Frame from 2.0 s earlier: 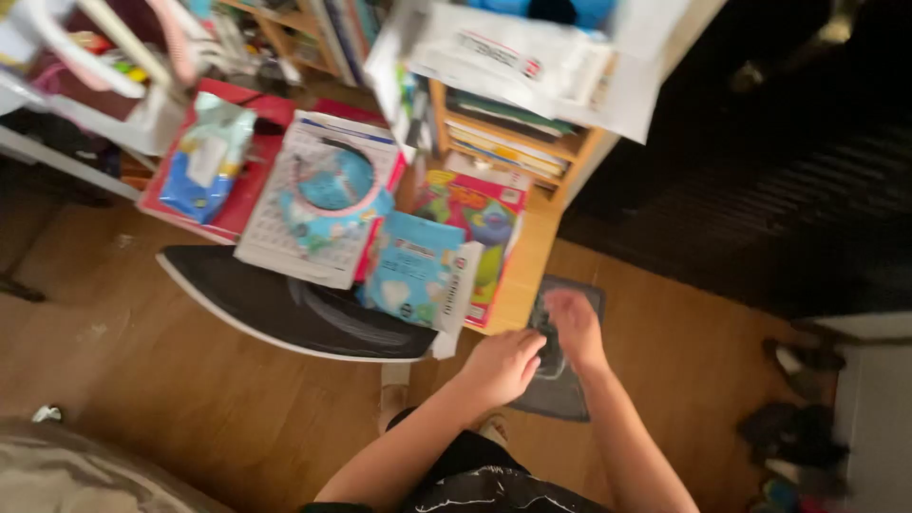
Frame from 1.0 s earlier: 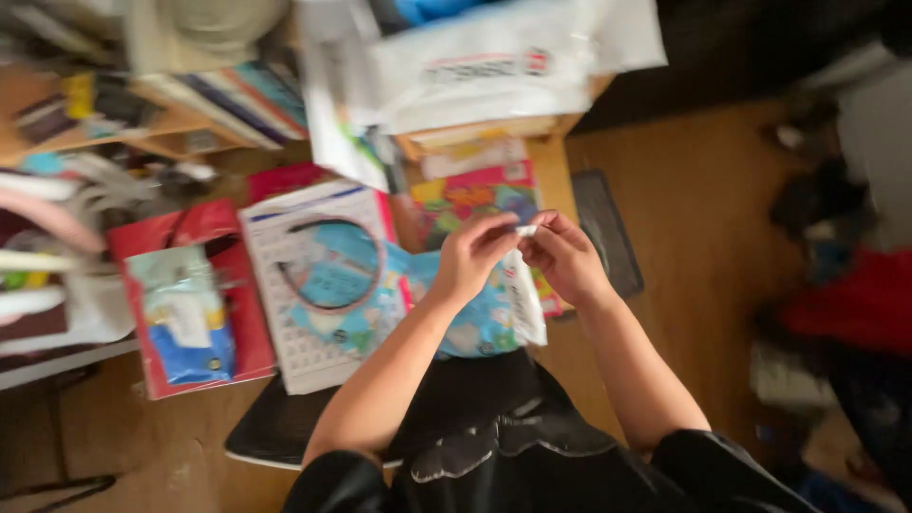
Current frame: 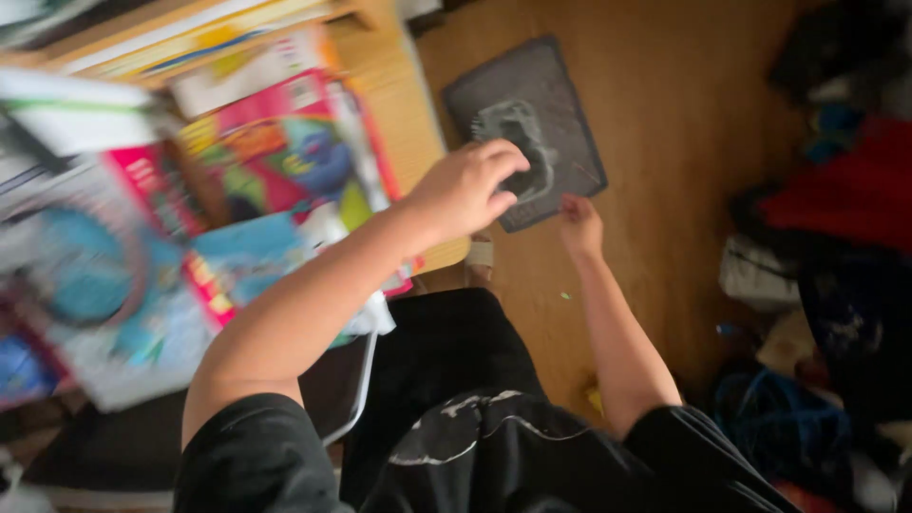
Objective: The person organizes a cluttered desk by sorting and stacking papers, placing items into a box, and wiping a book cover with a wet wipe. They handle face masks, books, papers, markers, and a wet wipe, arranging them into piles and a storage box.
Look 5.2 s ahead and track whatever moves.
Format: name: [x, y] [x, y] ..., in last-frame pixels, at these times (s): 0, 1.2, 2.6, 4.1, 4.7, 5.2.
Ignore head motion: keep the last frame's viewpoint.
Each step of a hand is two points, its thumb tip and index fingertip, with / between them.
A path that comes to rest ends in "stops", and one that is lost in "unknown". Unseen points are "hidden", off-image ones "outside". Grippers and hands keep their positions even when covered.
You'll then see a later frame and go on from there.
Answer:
light blue children's mask pouch: [264, 264] [72, 259] [166, 290] [129, 335] outside outside
light blue children's mask pouch: [93, 285] [93, 285] [93, 285] [93, 285] [49, 260] [76, 288]
white folded face mask: hidden hidden hidden hidden [225, 230] [242, 248]
left hand: [508, 202]/[519, 173] [96, 359]/[69, 249] [189, 274]/[167, 265] [298, 336]/[257, 258] [172, 241]/[118, 228] [147, 253]/[140, 259]
right hand: [565, 213]/[564, 197] [232, 190]/[223, 172] [322, 232]/[347, 246] [359, 237]/[369, 220] [223, 204]/[208, 192] [184, 243]/[192, 232]

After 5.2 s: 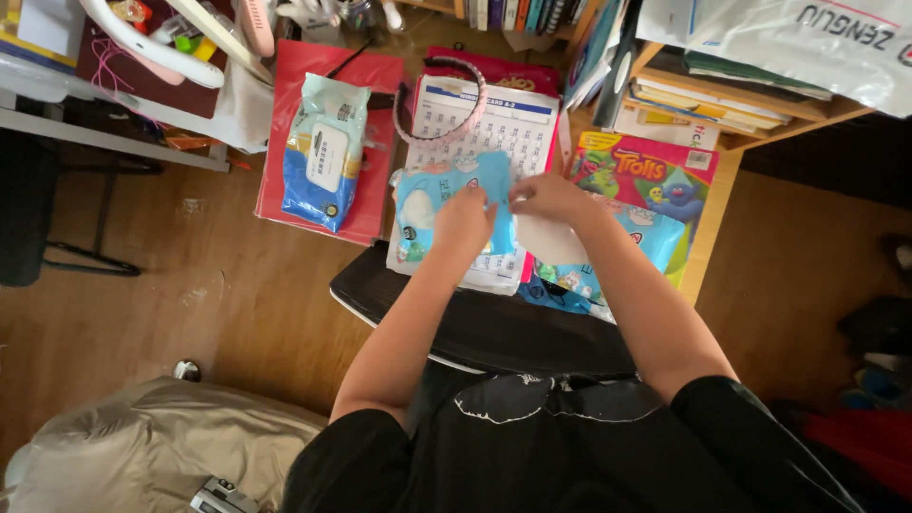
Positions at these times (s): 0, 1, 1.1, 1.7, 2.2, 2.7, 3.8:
light blue children's mask pouch: [634, 242] [634, 242] [634, 242] [634, 242] [634, 242] [634, 242] [769, 244]
light blue children's mask pouch: [449, 207] [454, 207] [470, 201] [485, 177] [485, 188] [520, 229] [536, 172]
white folded face mask: [549, 239] [535, 261] [550, 264] [536, 278] [534, 221] hidden hidden
left hand: [495, 207]/[481, 207] [484, 223]/[485, 231] [470, 224]/[474, 236] [502, 234]/[494, 240] [512, 226]/[500, 230] [530, 229]/[517, 212] [682, 283]/[681, 156]
right hand: [513, 213]/[511, 207] [508, 217]/[509, 216] [525, 214]/[529, 209] [530, 239]/[530, 237] [553, 205]/[525, 184] [536, 239]/[515, 237] [754, 249]/[764, 245]

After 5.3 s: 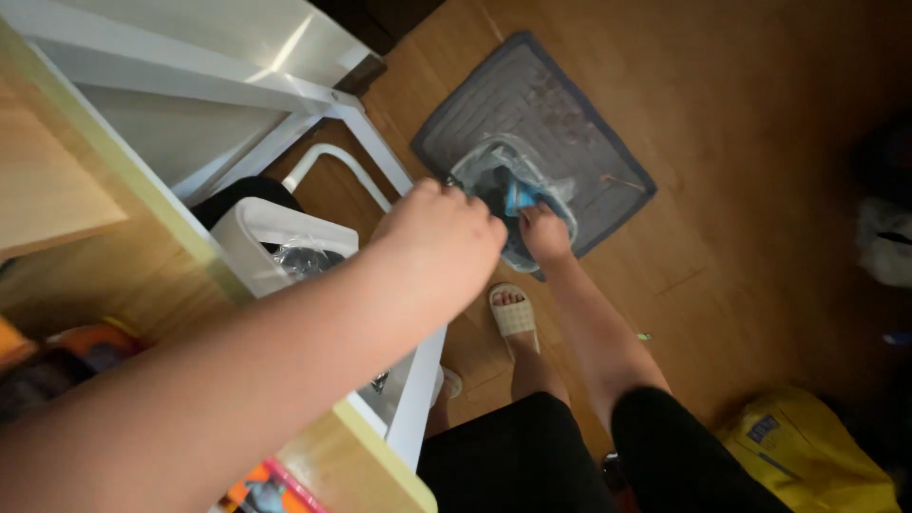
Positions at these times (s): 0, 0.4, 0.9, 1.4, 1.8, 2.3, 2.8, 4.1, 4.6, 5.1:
light blue children's mask pouch: [519, 197] [490, 195] hidden hidden hidden hidden hidden hidden hidden hidden
left hand: [475, 237]/[475, 235] [463, 221]/[462, 220] outside unknown
right hand: [523, 218]/[525, 214] [536, 232]/[538, 207] [163, 506]/[130, 501] unknown

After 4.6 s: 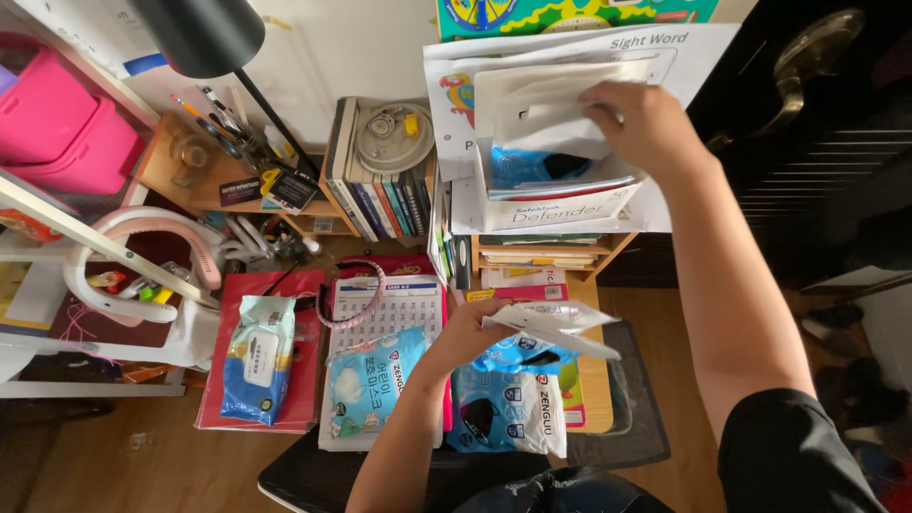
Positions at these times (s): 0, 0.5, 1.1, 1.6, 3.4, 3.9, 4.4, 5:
blue and white Zengliu mask pouch: [534, 339] [505, 361] [483, 335] stops
stack of white mask packets: [563, 114] [542, 254] [510, 316] hidden [615, 166] [535, 345] [518, 355] [507, 357]
left hand: [514, 333]/[522, 309] [477, 330]/[444, 290] [528, 340]/[532, 326] [535, 195]/[529, 203] [530, 231]/[533, 223] [502, 370]/[500, 358] [439, 384]/[480, 358] [448, 365]/[463, 352]
right hand: [594, 113]/[583, 99] [550, 265]/[543, 270] [521, 333]/[526, 304] [565, 167]/[551, 133] [637, 143]/[630, 125] [552, 318]/[545, 285] [551, 359]/[558, 328] [543, 360]/[545, 328]

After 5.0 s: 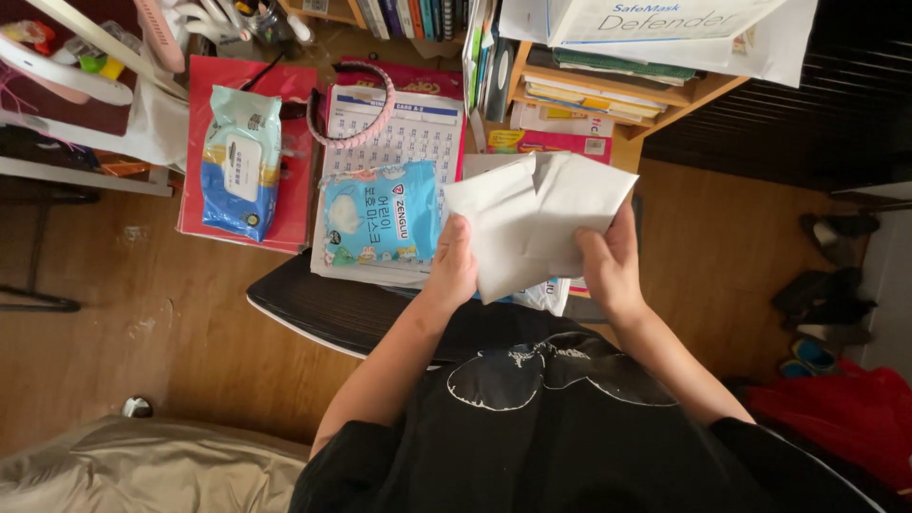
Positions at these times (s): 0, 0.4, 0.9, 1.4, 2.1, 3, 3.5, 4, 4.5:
stack of white mask packets: [539, 225] [562, 211] [541, 222] [530, 205] [527, 213] [514, 205] [546, 240] [546, 207] [550, 208]
left hand: [466, 224]/[484, 211] [472, 219]/[500, 207] [490, 224]/[504, 193] [474, 221]/[493, 194] [483, 178]/[482, 166] [468, 176]/[477, 174] [539, 199]/[532, 196] [518, 261]/[505, 207] [473, 295]/[481, 278]
right hand: [582, 235]/[595, 199] [609, 215]/[629, 181] [571, 218]/[576, 181] [558, 194]/[578, 170] [560, 198]/[564, 187] [557, 192]/[557, 166] [553, 258]/[569, 224] [553, 219]/[579, 192] [553, 218]/[574, 202]

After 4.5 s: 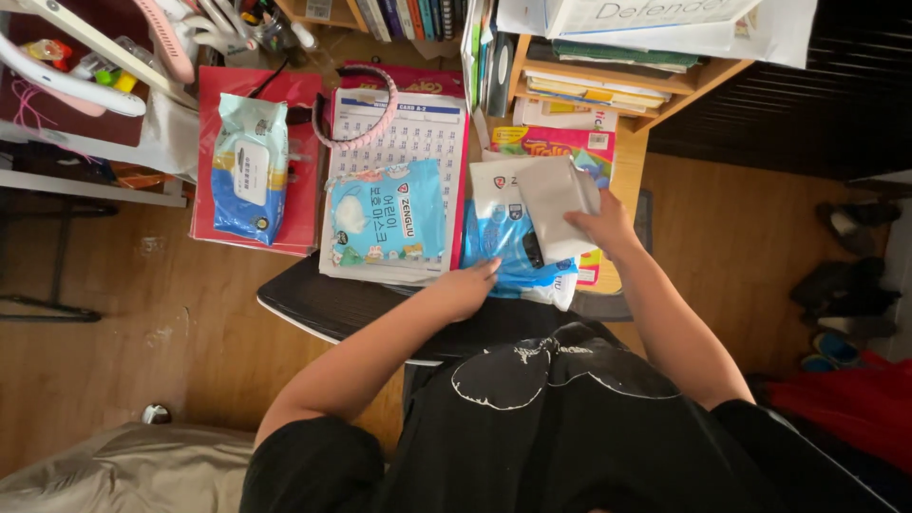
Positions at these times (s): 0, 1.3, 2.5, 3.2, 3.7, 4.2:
blue and white Zengliu mask pouch: hidden [368, 65] [533, 226] stops
stack of white mask packets: [559, 208] [841, 123] outside outside outside hidden
white SafeMask Defender box: [648, 14] [648, 14] outside outside outside outside
left hand: [484, 297]/[492, 280] [398, 24]/outside outside outside outside [504, 190]/[490, 164]
right hand: [562, 218]/[583, 202] [859, 129]/[901, 84] outside outside outside unknown

